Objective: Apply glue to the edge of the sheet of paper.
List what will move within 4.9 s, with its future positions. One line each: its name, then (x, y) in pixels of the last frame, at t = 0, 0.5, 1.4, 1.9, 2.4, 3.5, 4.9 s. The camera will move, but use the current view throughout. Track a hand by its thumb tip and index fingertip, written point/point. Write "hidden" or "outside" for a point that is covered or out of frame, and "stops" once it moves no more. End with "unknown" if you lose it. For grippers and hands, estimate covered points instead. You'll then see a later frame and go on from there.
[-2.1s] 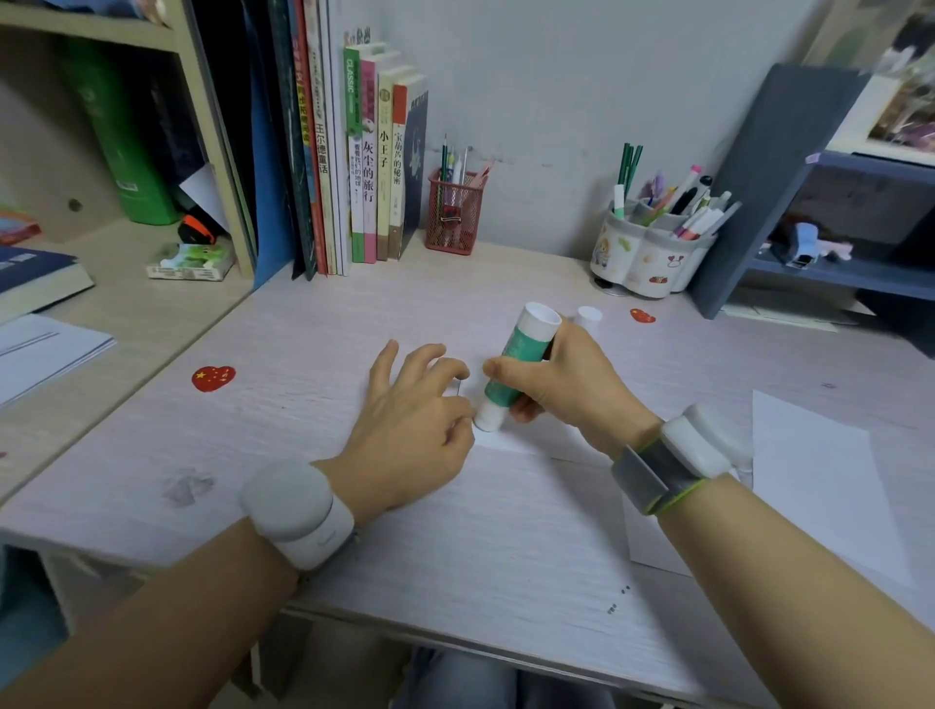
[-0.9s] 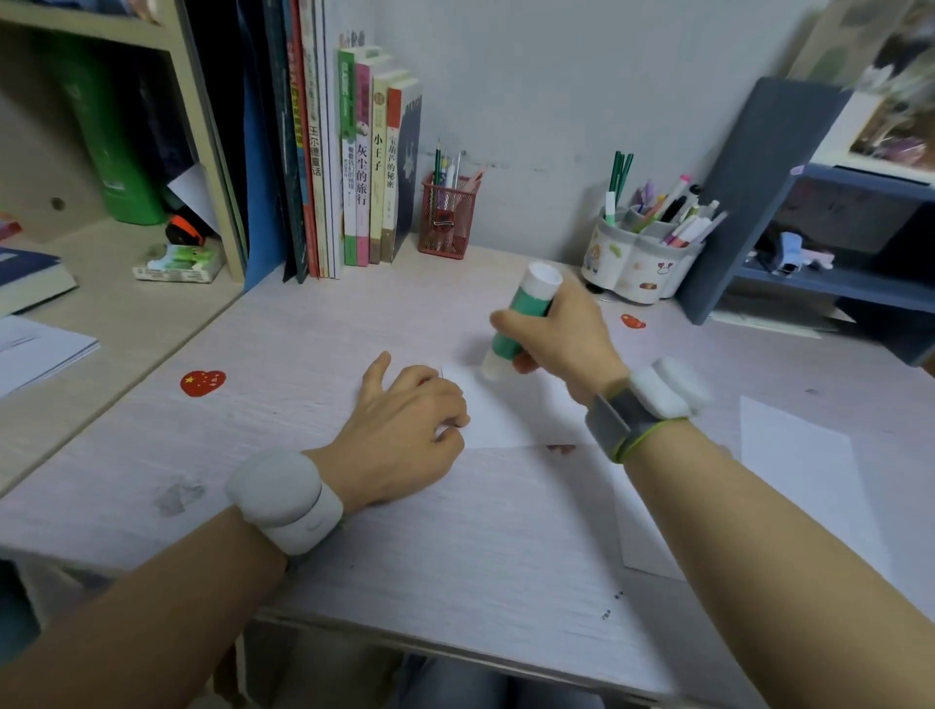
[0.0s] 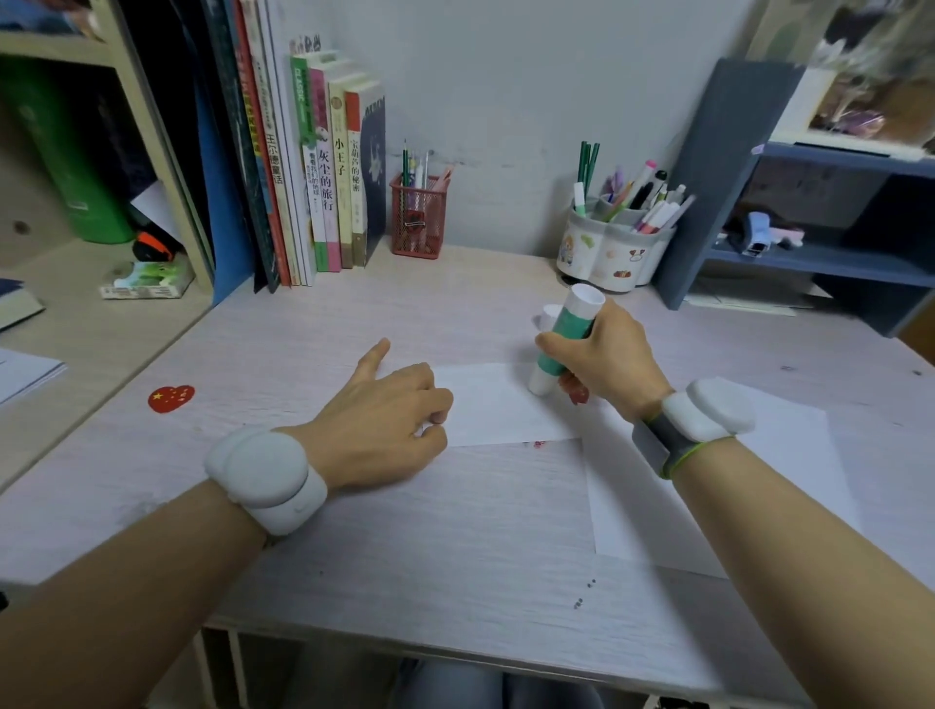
green and white glue stick: (565, 339) (586, 306) (573, 350) (512, 358) (530, 363) (503, 356) (464, 305)
left hand: (442, 418)/(440, 424) (428, 422)/(443, 420) (431, 416)/(440, 415) (417, 416)/(441, 410) (412, 412)/(439, 411) (404, 417)/(445, 409) (408, 425)/(448, 413)
right hand: (540, 328)/(561, 321) (545, 304)/(562, 302) (542, 340)/(562, 328) (480, 348)/(506, 339) (502, 350)/(526, 346) (474, 349)/(498, 340) (430, 311)/(460, 295)

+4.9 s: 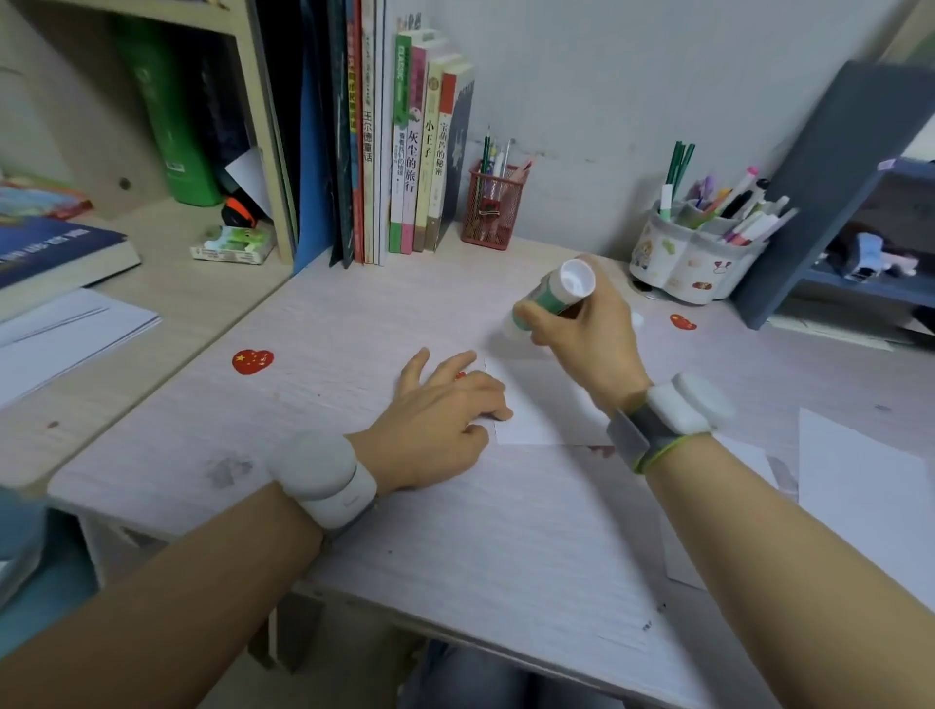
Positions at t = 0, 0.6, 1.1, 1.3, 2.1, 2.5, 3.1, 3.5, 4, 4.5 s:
green and white glue stick: (548, 300) (559, 386) (542, 388) (630, 364) (639, 333) (660, 320) (637, 377) (710, 394) (756, 349) (736, 346)
left hand: (475, 414)/(514, 406) (471, 394)/(516, 392) (467, 388)/(513, 363) (476, 378)/(521, 367) (540, 386)/(544, 390) (539, 395)/(542, 395) (518, 379)/(528, 387) (526, 368)/(548, 365) (564, 357)/(583, 364) (610, 360)/(622, 353)
right hand: (513, 302)/(545, 289) (521, 384)/(558, 377) (514, 377)/(535, 381) (611, 331)/(612, 346) (613, 319)/(634, 316) (632, 313)/(659, 303) (607, 365)/(622, 335) (669, 375)/(691, 371) (708, 356)/(722, 317) (695, 374)/(719, 335)

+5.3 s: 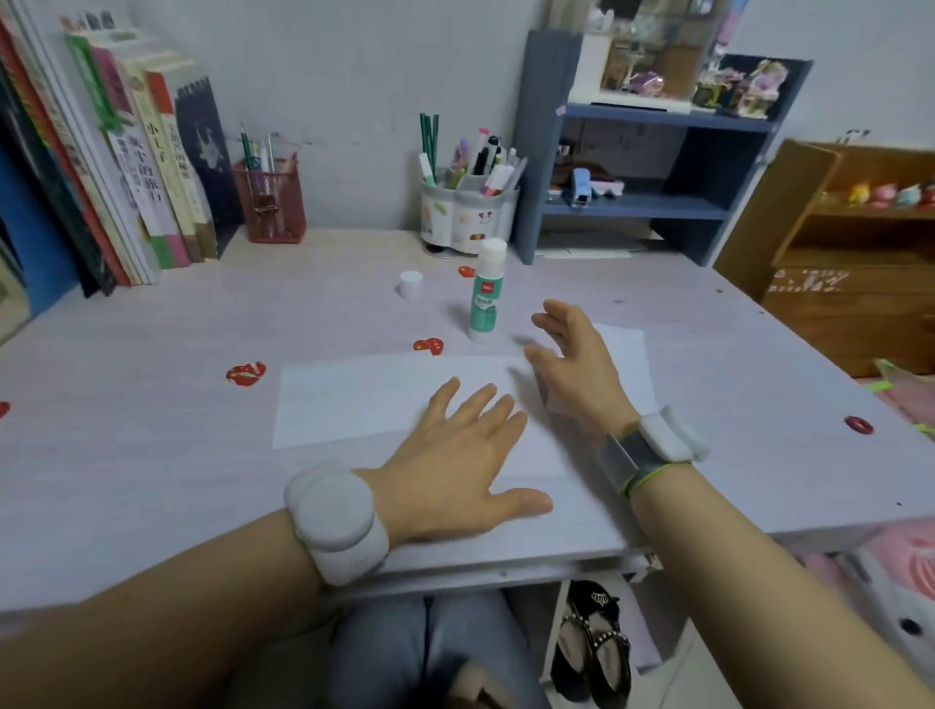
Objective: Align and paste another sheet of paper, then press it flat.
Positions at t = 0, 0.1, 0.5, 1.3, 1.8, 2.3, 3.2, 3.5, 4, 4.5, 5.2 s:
white sheet of paper: (520, 424) (528, 427) (546, 470) (392, 328) (384, 362) (382, 370) stops
left hand: (554, 502)/(525, 404) (551, 513)/(527, 413) (541, 539)/(542, 503) (302, 325)/(298, 340) (294, 360)/(290, 370) (291, 376)/(276, 386) (293, 383)/(273, 392) stops
right hand: (529, 341)/(544, 300) (533, 347)/(547, 305) (561, 357)/(563, 323) (455, 324)/(458, 327) (432, 333)/(440, 347) (425, 342)/(435, 358) (423, 343)/(432, 357) (425, 344)/(432, 357) (422, 348)/(430, 357) (409, 374)/(427, 365) (412, 379)/(423, 361)

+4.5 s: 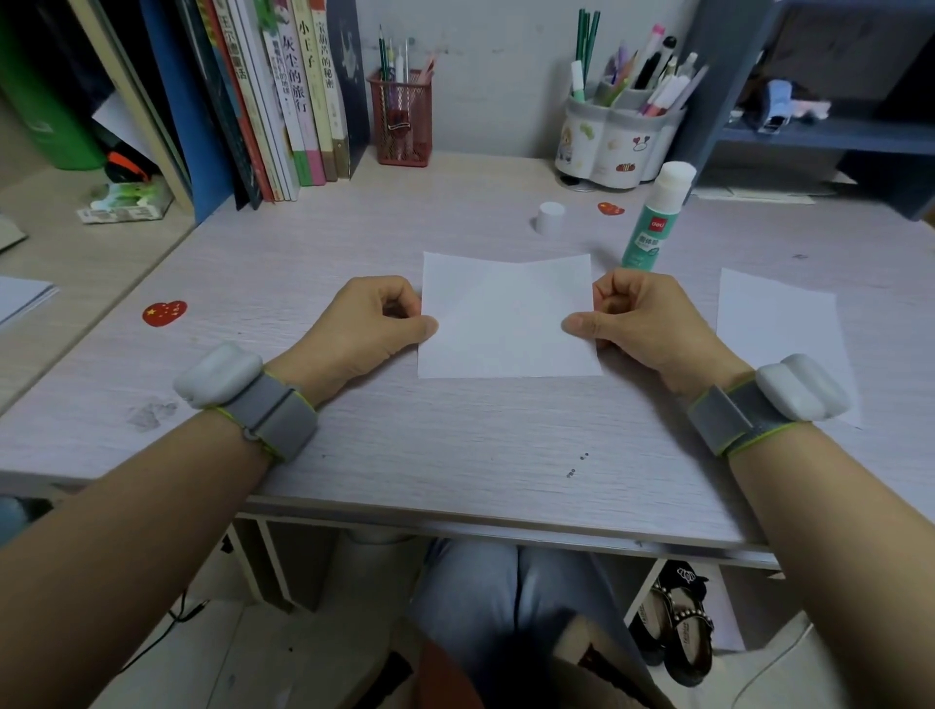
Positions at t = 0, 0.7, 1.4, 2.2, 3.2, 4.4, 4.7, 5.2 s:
right hand: (559, 319)/(583, 312) (561, 325)/(576, 306) (568, 313)/(590, 312) (561, 331)/(573, 329) stops

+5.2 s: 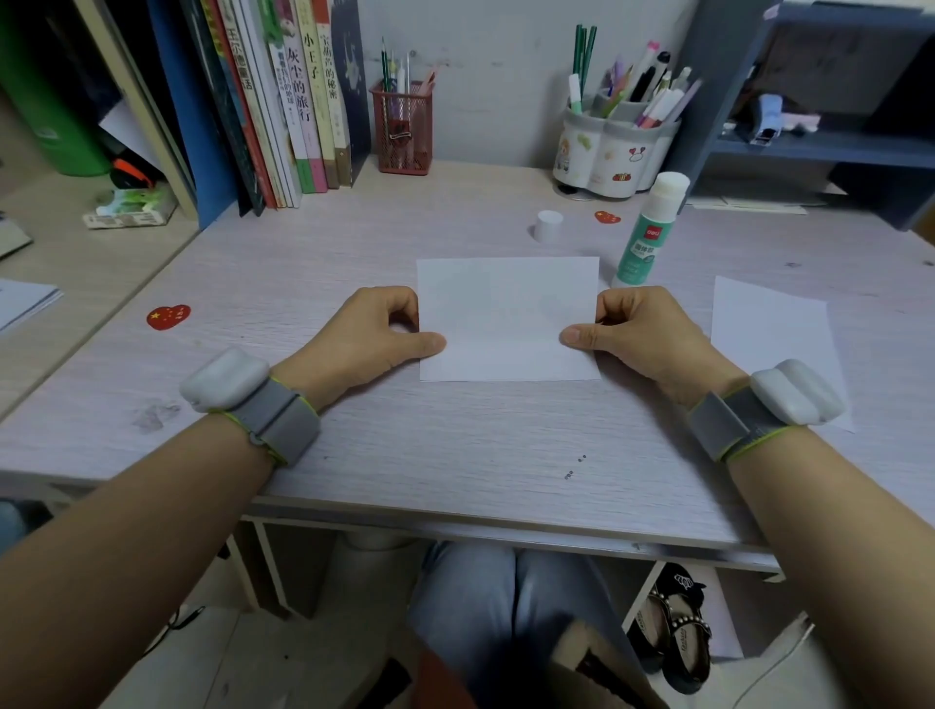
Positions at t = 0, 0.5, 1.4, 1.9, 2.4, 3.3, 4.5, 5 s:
left hand: (442, 335)/(429, 329) (442, 336)/(430, 327) (446, 339)/(431, 330) (445, 341)/(426, 332) (447, 345)/(428, 334) (447, 349)/(433, 327) (447, 350)/(432, 333) (489, 347)/(441, 273)
right hand: (558, 328)/(573, 334) (558, 331)/(569, 334) (557, 334)/(579, 340) (558, 332)/(579, 340) (558, 332)/(579, 341) (557, 333)/(578, 341) (540, 369)/(489, 369) (565, 378)/(488, 368)

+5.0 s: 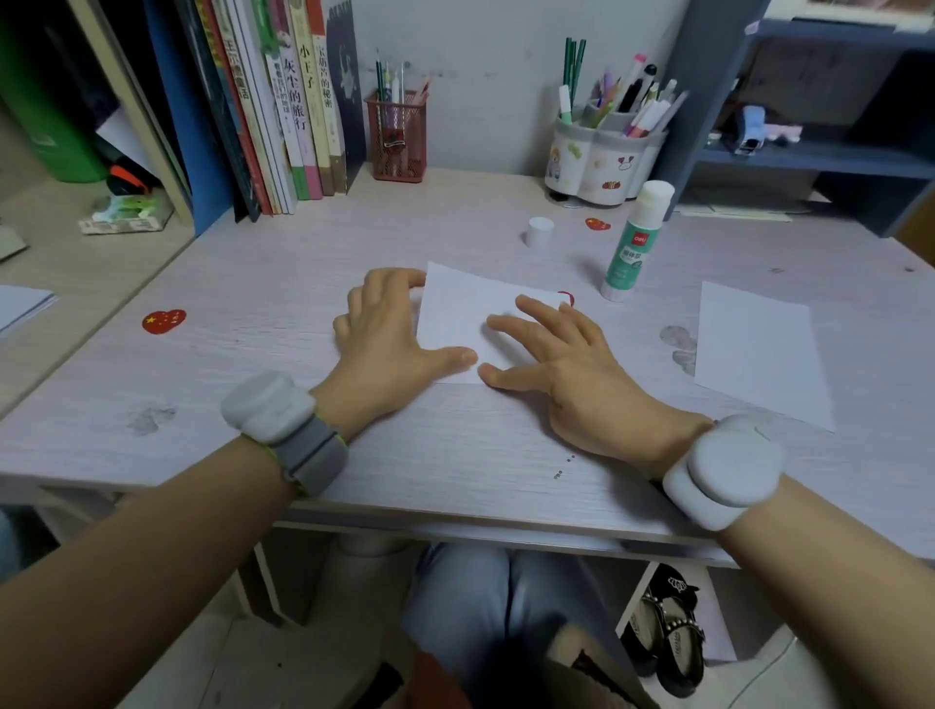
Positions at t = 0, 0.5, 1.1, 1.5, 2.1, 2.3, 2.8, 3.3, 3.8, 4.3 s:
white sheet of paper: (489, 333) (498, 342) (488, 340) (488, 340) (488, 340) (488, 340) (488, 340) (488, 340) (488, 340) (551, 359)
left hand: (480, 350)/(434, 278) (433, 354)/(362, 253) (449, 357)/(478, 310) (459, 366)/(477, 295) (439, 343)/(436, 296) (419, 341)/(420, 296) (474, 337)/(480, 288) (470, 352)/(457, 294) (504, 354)/(487, 292) (593, 371)/(581, 302)
right hand: (555, 380)/(480, 371) (594, 394)/(519, 378) (502, 375)/(477, 351) (488, 344)/(468, 312) (523, 342)/(518, 301) (553, 345)/(547, 304) (501, 343)/(498, 295) (525, 337)/(540, 291) (589, 316)/(588, 290) (652, 284)/(671, 263)

